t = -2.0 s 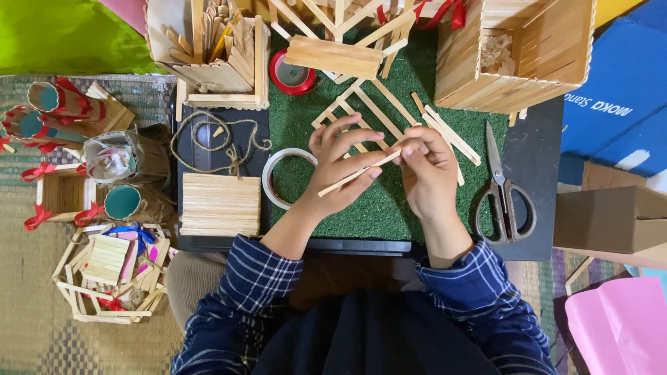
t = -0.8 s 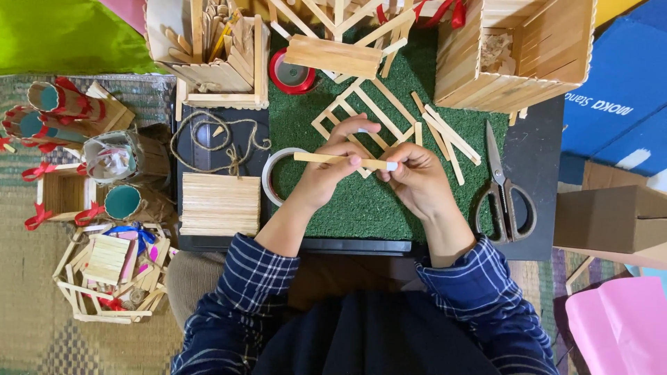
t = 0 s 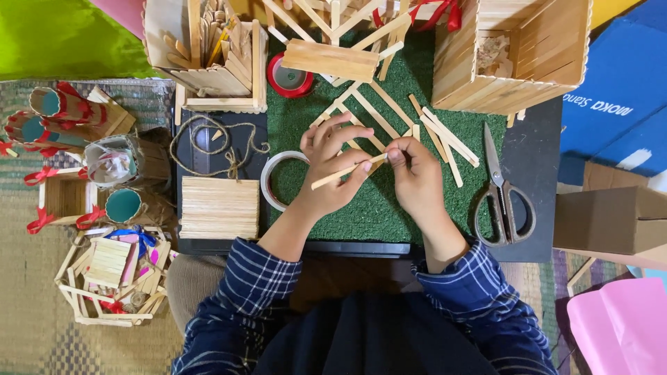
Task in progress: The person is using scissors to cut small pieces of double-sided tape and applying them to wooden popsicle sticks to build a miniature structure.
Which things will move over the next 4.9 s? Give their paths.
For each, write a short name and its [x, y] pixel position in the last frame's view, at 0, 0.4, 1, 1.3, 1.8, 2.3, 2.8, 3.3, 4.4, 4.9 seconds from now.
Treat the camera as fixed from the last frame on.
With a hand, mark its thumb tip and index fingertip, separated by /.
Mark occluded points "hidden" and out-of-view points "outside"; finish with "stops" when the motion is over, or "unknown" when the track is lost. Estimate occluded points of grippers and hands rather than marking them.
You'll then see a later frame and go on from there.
wooden popsicle stick: [350, 171] [334, 155] [353, 171] [354, 193] [344, 199] [346, 191] [346, 191] [348, 192] [355, 185] [356, 191]
left hand: [372, 162]/[371, 168] [354, 149]/[357, 160] [381, 174]/[387, 159] [367, 176]/[376, 187] [366, 190]/[360, 194] [365, 178]/[356, 183] [364, 180]/[353, 184] [366, 186]/[358, 188] [370, 179]/[361, 182] [371, 181]/[365, 187]
right hand: [392, 148]/[384, 154] [401, 145]/[388, 141] [406, 149]/[400, 150] [407, 157]/[395, 167] [383, 177]/[378, 171] [380, 169]/[375, 156] [379, 171]/[375, 171] [379, 174]/[375, 177] [383, 171]/[380, 170] [385, 171]/[382, 170]

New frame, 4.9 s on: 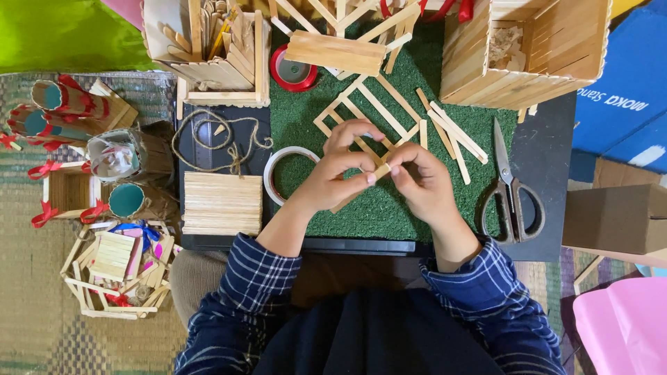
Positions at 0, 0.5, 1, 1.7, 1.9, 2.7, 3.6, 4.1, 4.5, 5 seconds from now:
wooden popsicle stick: [361, 189] [368, 168] [375, 119] [342, 158] [344, 157] [349, 149] [349, 156] [348, 158] [349, 158] [352, 154]
left hand: [377, 179]/[370, 184] [374, 163]/[365, 169] [338, 134]/[340, 138] [378, 172]/[374, 168] [380, 174]/[372, 170] [368, 168]/[363, 171] [365, 175]/[365, 179] [364, 181]/[366, 185] [366, 179]/[366, 183] [375, 175]/[373, 174]
right hand: [391, 169]/[388, 168] [380, 159]/[380, 155] [413, 143]/[421, 146] [383, 175]/[382, 175] [381, 178]/[379, 175] [378, 185]/[370, 188] [373, 192]/[368, 194] [370, 198]/[369, 198] [371, 197]/[370, 197] [377, 192]/[372, 183]

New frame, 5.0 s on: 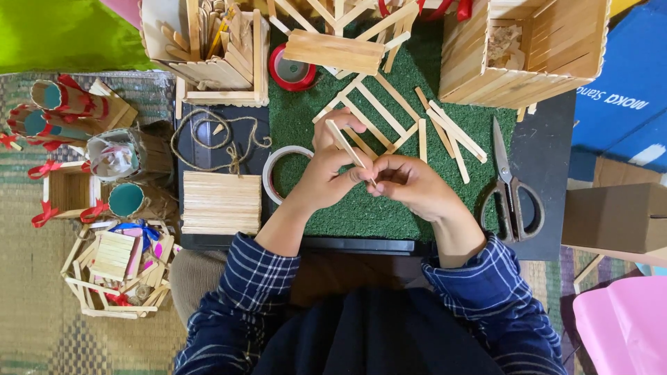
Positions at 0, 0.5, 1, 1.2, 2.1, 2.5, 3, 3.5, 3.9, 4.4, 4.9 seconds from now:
right hand: [377, 192]/[371, 183] [379, 189]/[369, 181] [378, 187]/[369, 180] [377, 185]/[369, 183] [373, 193]/[366, 192] [371, 192]/[366, 194] [378, 189]/[376, 188] [383, 185]/[375, 186] [381, 186]/[374, 186] [384, 184]/[380, 185] [395, 162]/[393, 164]

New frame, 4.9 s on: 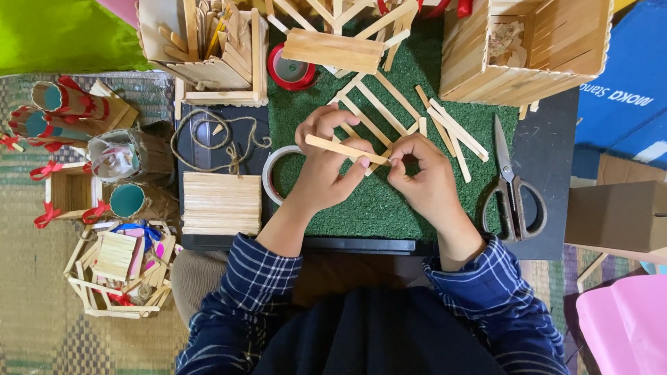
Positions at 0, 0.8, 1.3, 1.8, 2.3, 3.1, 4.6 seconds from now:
wooden popsicle stick: [347, 150] [346, 138] [361, 157] [378, 165] [442, 166] [348, 170] [383, 193]
white double-sided tape roll: [293, 175] [293, 175] [293, 175] [293, 175] [299, 171] [251, 137] [255, 139]
left hand: [374, 159]/[372, 158] [360, 144]/[360, 142] [357, 128]/[345, 114] [390, 161]/[377, 143] [335, 183]/[313, 179] [318, 139]/[308, 127] [371, 149]/[370, 147]
right hand: [395, 160]/[393, 162] [590, 38]/[600, 39] [461, 128]/[459, 114] [380, 167]/[392, 152] [435, 180]/[434, 171] [350, 179]/[355, 166] [390, 201]/[386, 185]

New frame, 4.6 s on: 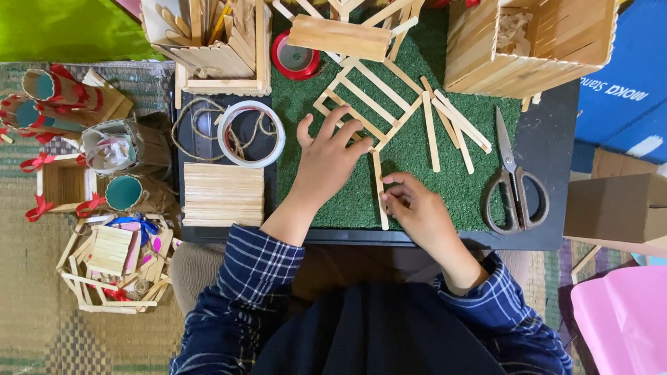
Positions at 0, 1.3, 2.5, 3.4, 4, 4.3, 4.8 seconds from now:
pale wooden popsicle stick: [463, 118] [463, 118] [463, 118] [463, 118] [460, 116] [464, 129] [393, 123]
small white tape piece: hidden hidden hidden [353, 122] [369, 136] [369, 136] [373, 142]
small white tape piece: hidden hidden hidden [335, 91] [359, 104] [359, 103] [373, 118]
left hand: [369, 146]/[368, 144] [365, 142]/[370, 152] [362, 141]/[368, 147] [342, 142]/[309, 73] [344, 159]/[336, 80] [344, 156]/[341, 80] [367, 154]/[389, 119]
right hand: [387, 198]/[384, 181] [381, 197]/[381, 185] [384, 168]/[382, 159] [387, 165]/[380, 149] [459, 136]/[462, 124] [466, 135]/[471, 129] [409, 137]/[408, 134]

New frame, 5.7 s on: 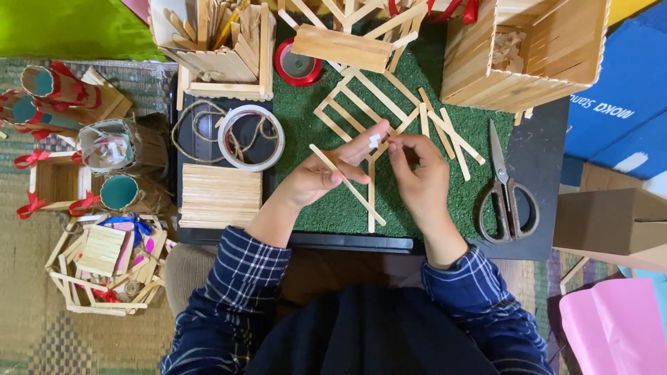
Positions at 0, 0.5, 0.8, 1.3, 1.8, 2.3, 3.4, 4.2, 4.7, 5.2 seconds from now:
pale wooden popsicle stick: [347, 184] [365, 204] [368, 203] [367, 198] [339, 138] [355, 146] [350, 170] [362, 185] [350, 168] [349, 164]
small white tape piece: [374, 141] [379, 152] [381, 153] [384, 156] [400, 130] [423, 123] [393, 158] [391, 160] stops
left hand: [344, 177]/[365, 183] [374, 201]/[390, 209] [374, 202]/[390, 208] [371, 193]/[391, 199] [331, 136]/[353, 118] [351, 147]/[371, 144] [374, 158]/[383, 155] [385, 175]/[400, 165] [373, 160]/[384, 158] [374, 156]/[384, 155]
right hand: [393, 146]/[391, 141] [386, 152]/[383, 156] [388, 153]/[387, 156] [387, 156]/[388, 159] [404, 146]/[397, 134] [402, 151]/[424, 129] [400, 160]/[397, 162] [404, 158]/[404, 164] [400, 156]/[408, 151] [390, 159]/[391, 153]

